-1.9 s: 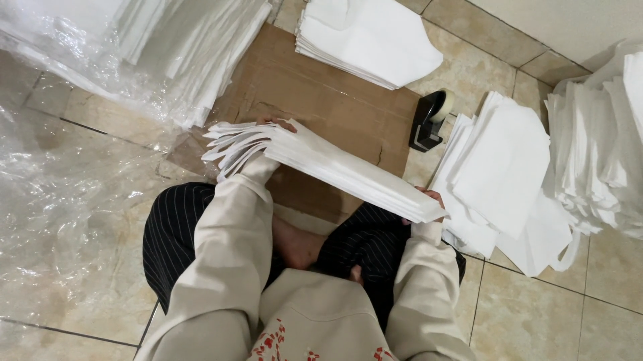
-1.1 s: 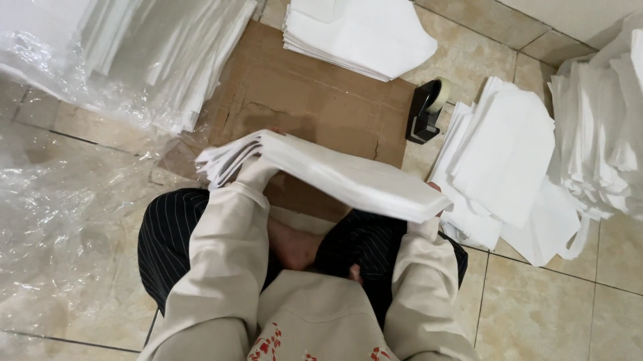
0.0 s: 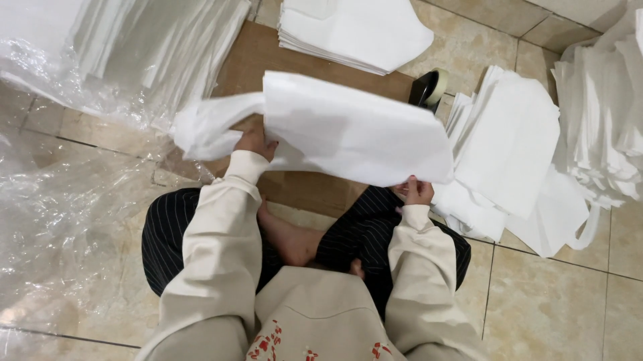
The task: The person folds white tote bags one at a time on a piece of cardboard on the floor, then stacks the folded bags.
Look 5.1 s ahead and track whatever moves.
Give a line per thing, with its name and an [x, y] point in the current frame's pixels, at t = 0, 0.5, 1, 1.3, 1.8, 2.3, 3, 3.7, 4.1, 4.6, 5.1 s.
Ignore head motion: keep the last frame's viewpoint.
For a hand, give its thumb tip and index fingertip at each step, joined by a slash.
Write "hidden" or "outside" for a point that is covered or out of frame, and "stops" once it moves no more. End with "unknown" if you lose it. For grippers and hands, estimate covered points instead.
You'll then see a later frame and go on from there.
stack of white tote bags: [342, 130] [325, 146] [327, 146] [329, 146] [318, 158] stops
white tote bag: [509, 143] [509, 143] [509, 143] [509, 143] [509, 143] [509, 143] [559, 196] [377, 126] [324, 144] [335, 147] [326, 146]
left hand: [277, 143]/[262, 133] [268, 153]/[259, 141] [269, 153]/[259, 141] [268, 153]/[256, 139] [356, 163]/[359, 142] [439, 183]/[471, 165] [498, 184]/[510, 181] [300, 143]/[281, 128] [250, 133]/[248, 157] [291, 149]/[285, 138] [262, 128]/[256, 115]
right hand: [413, 177]/[412, 178] [381, 182]/[386, 181] [386, 180]/[387, 183] [389, 180]/[395, 185] [440, 187]/[445, 186] [444, 200]/[447, 200] [491, 213]/[473, 204] [403, 175]/[396, 192] [362, 175]/[358, 186] [368, 183]/[360, 194] [379, 184]/[386, 182]

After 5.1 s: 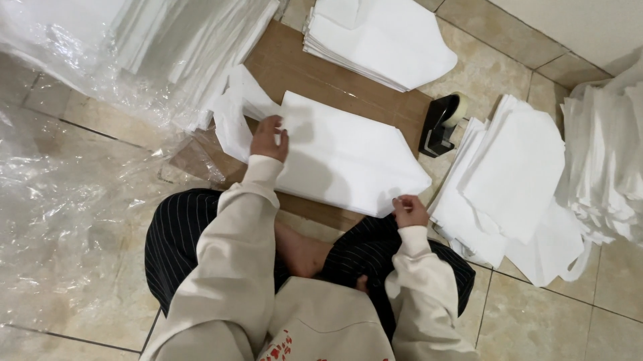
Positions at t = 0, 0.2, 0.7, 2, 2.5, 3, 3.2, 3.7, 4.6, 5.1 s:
white tote bag: [516, 170] [516, 170] [516, 170] [516, 170] [516, 170] [518, 174] [537, 185] [551, 158] [340, 154] [341, 157]
left hand: [284, 132]/[280, 118] [312, 130]/[317, 108] [284, 137]/[281, 117] [457, 213]/[479, 209] [457, 198]/[477, 195] [445, 229]/[472, 203] [494, 223]/[491, 218] [466, 156]/[475, 139] [270, 153]/[263, 153] [277, 153]/[264, 174]
right hand: [392, 200]/[399, 198] [398, 173]/[415, 162] [393, 178]/[411, 164] [457, 225]/[451, 223] [458, 219]/[456, 218] [455, 218]/[449, 214] [459, 220]/[455, 217] [444, 215]/[419, 200] [395, 196]/[414, 194] [392, 200]/[420, 197]

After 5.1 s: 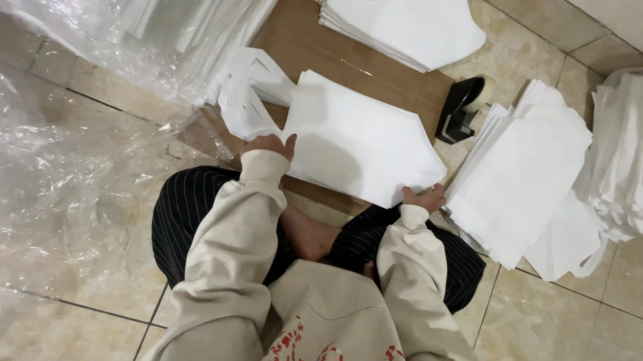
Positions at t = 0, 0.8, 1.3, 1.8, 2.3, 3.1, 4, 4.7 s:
white tote bag: [524, 186] [524, 186] [524, 186] [524, 186] [524, 186] [524, 174] [350, 139] [352, 135]
left hand: [292, 134]/[277, 155] [306, 114]/[298, 93] [307, 119]/[298, 95] [352, 141]/[355, 113] [454, 226]/[476, 216] [491, 168]/[493, 132] [255, 114]/[237, 93] [316, 107]/[307, 80]
right hand: [406, 187]/[436, 185] [413, 156]/[425, 142] [411, 158]/[424, 145] [445, 169]/[463, 162] [482, 227]/[485, 226] [500, 223]/[487, 197] [420, 169]/[439, 152] [408, 153]/[427, 140]

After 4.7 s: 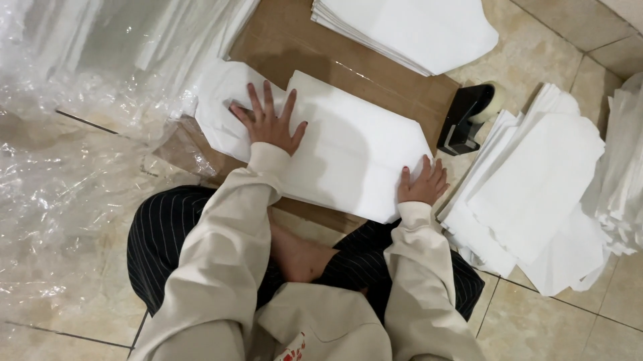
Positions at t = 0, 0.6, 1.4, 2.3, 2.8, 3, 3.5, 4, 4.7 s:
white tote bag: [540, 183] [540, 183] [540, 183] [574, 218] [517, 195] [476, 147] [350, 152] [353, 144] [351, 144]
left hand: [305, 123]/[295, 92] [300, 123]/[285, 97] [422, 182]/[423, 148] [536, 216]/[562, 203] [425, 201]/[452, 156] [399, 174]/[398, 141] [268, 155]/[246, 144] [320, 174]/[323, 147] [313, 152]/[299, 124]
right hand: [406, 170]/[428, 157] [402, 168]/[425, 157] [506, 236]/[494, 223] [484, 244]/[472, 231] [529, 241]/[501, 212] [521, 225]/[504, 186] [339, 193]/[355, 158] [338, 193]/[353, 157] [338, 188]/[353, 157]

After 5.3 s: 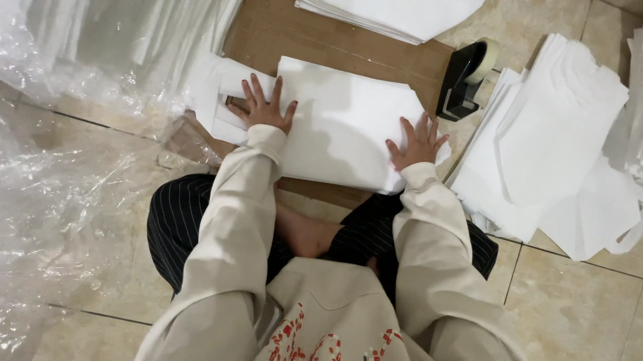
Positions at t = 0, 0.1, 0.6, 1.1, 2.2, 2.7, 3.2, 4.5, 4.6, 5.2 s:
white tote bag: [558, 125] [558, 125] [558, 125] [558, 125] [558, 125] [607, 204] [525, 141] [345, 133] stops
left hand: [295, 102]/[279, 78] [289, 106]/[278, 84] [292, 108]/[280, 86] [303, 118]/[294, 92] [489, 204]/[495, 194] [596, 223]/[598, 196] [386, 155]/[384, 142] [263, 105]/[233, 81] [270, 110]/[251, 87] [301, 120]/[266, 114]
right hand: [389, 143]/[403, 121] [391, 144]/[410, 120] [390, 142]/[412, 120] [429, 148]/[445, 132] [509, 211]/[494, 203] [530, 213]/[511, 198] [538, 207]/[526, 189] [326, 182]/[330, 168] [338, 174]/[342, 162] [410, 151]/[439, 134]

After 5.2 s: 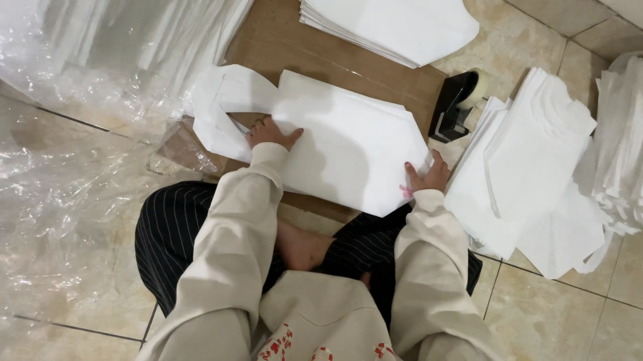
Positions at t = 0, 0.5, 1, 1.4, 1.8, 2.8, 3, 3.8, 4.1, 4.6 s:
stack of white tote bags: [340, 142] [340, 161] [357, 139] [351, 137] [356, 140] [345, 150] [340, 148] stops
white tote bag: [344, 142] [342, 161] [357, 147] [350, 149] [358, 152] [348, 151] [344, 149] stops
white tote bag: [535, 145] [535, 145] [535, 145] [535, 145] [535, 145] [535, 145] [535, 145] [535, 145] [514, 177] [540, 240]
left hand: [303, 129]/[268, 121] [301, 141]/[274, 130] [302, 145]/[271, 120] [297, 145]/[277, 125] [279, 146]/[276, 121] [297, 144]/[278, 113] [348, 165]/[343, 133] [461, 194]/[496, 186] [473, 198]/[484, 196] [457, 212]/[457, 203]
right hand: [405, 166]/[433, 150] [409, 188]/[420, 180] [449, 196]/[475, 189] [435, 192]/[448, 183] [446, 193]/[466, 175] [418, 175]/[445, 170] [434, 183]/[452, 178] [480, 206]/[497, 197] [503, 219]/[502, 216] outside

